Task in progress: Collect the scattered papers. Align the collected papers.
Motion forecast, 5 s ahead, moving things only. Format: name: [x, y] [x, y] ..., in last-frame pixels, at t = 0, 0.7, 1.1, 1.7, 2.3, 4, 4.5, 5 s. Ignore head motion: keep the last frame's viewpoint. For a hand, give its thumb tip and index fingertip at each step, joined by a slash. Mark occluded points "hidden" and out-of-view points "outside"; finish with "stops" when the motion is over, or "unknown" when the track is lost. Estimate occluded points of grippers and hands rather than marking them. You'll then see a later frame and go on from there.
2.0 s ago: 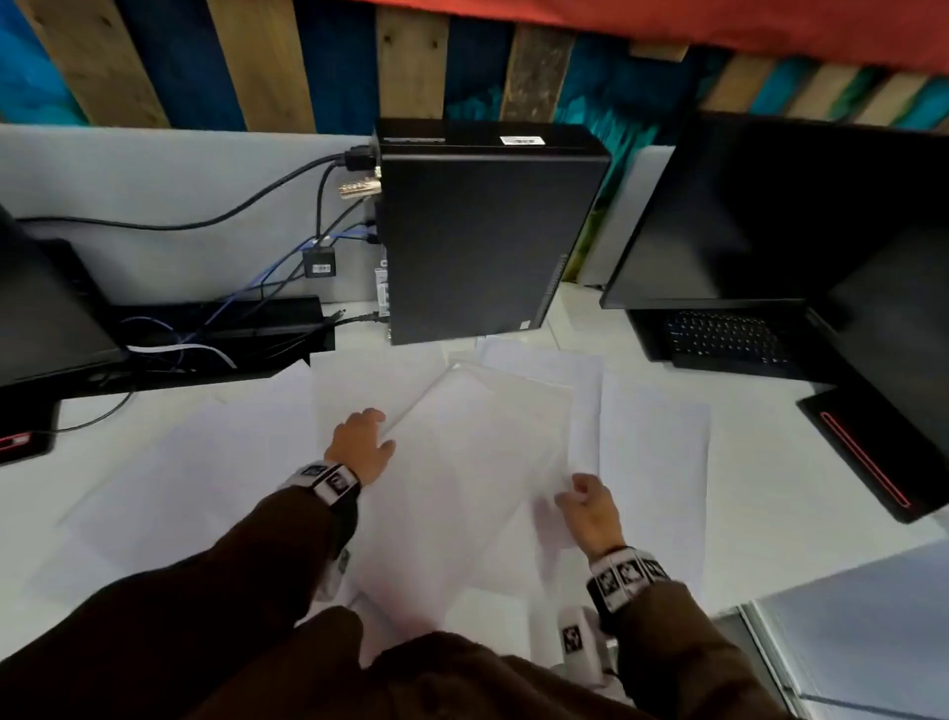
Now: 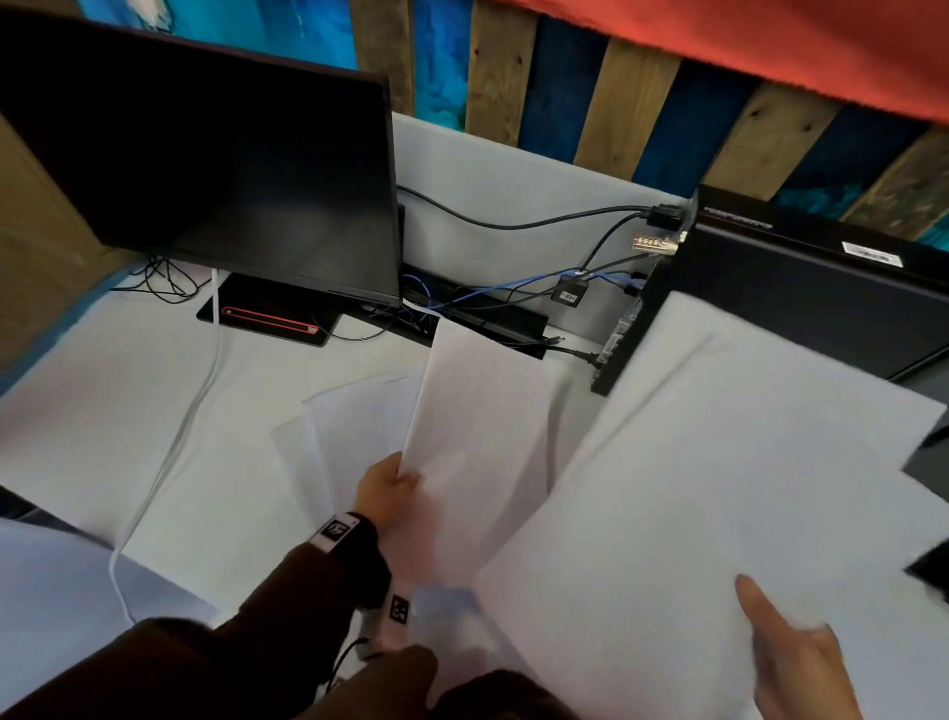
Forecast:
stack of white papers: hidden [591, 496] [644, 494] [582, 414] [365, 490] [683, 567] [784, 609] [890, 653]
white paper sheet: [378, 430] [437, 435] [470, 441] [455, 390] hidden hidden hidden hidden
white paper sheet: [742, 550] [742, 550] [742, 550] [742, 550] [742, 550] hidden [718, 571] [703, 491]

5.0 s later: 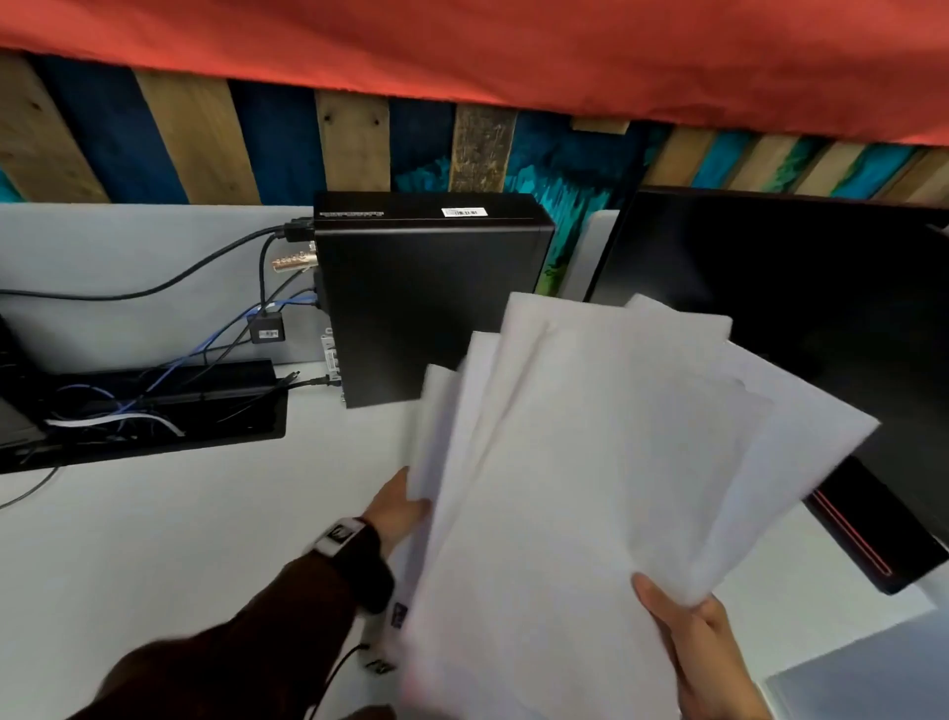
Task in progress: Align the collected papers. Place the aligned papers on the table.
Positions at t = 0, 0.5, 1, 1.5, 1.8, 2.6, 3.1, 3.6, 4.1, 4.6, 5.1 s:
stack of white papers: [593, 497] [352, 509] [350, 505] [347, 501] [423, 479] [347, 349] [283, 455] [251, 525] [248, 516] [254, 516] [275, 492]
white paper sheet: [523, 514] [523, 514] [544, 520] [561, 524] hidden hidden hidden hidden hidden hidden hidden
left hand: [438, 502]/[440, 490] [239, 523]/[309, 516] unknown
right hand: [632, 580]/[625, 557] [457, 526]/[450, 494] unknown

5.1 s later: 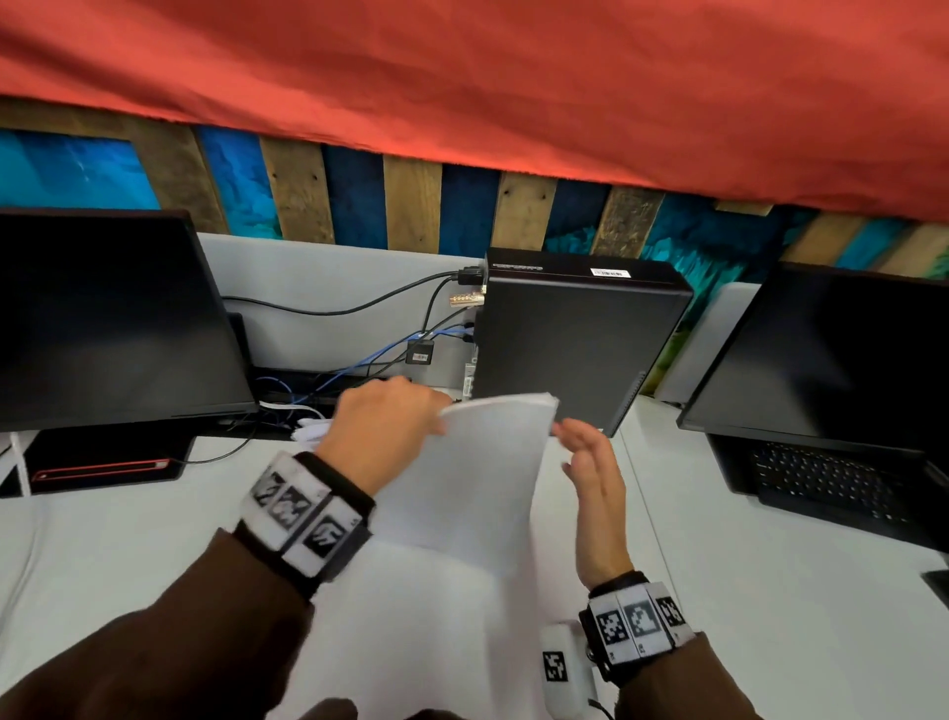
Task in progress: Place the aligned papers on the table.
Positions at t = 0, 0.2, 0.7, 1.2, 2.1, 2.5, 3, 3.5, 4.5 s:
stack of white papers: [452, 475] [434, 418] [454, 478] [456, 459] [461, 525] [453, 471] [463, 453] [480, 364] [467, 485]
left hand: [438, 408]/[432, 399] [357, 380]/[350, 394] [350, 501]/[342, 482] [353, 480]/[337, 469] [457, 503]/[438, 427] [419, 454]/[402, 465] [425, 494]/[408, 472] [406, 418]/[389, 376] [376, 407]/[402, 402]
right hand: [567, 460]/[565, 434] [555, 512]/[595, 469] [565, 502]/[572, 480] [572, 496]/[585, 474] [587, 483]/[570, 497] [544, 528]/[574, 486] [513, 492]/[513, 473] [541, 429]/[558, 401] [574, 428]/[538, 440]

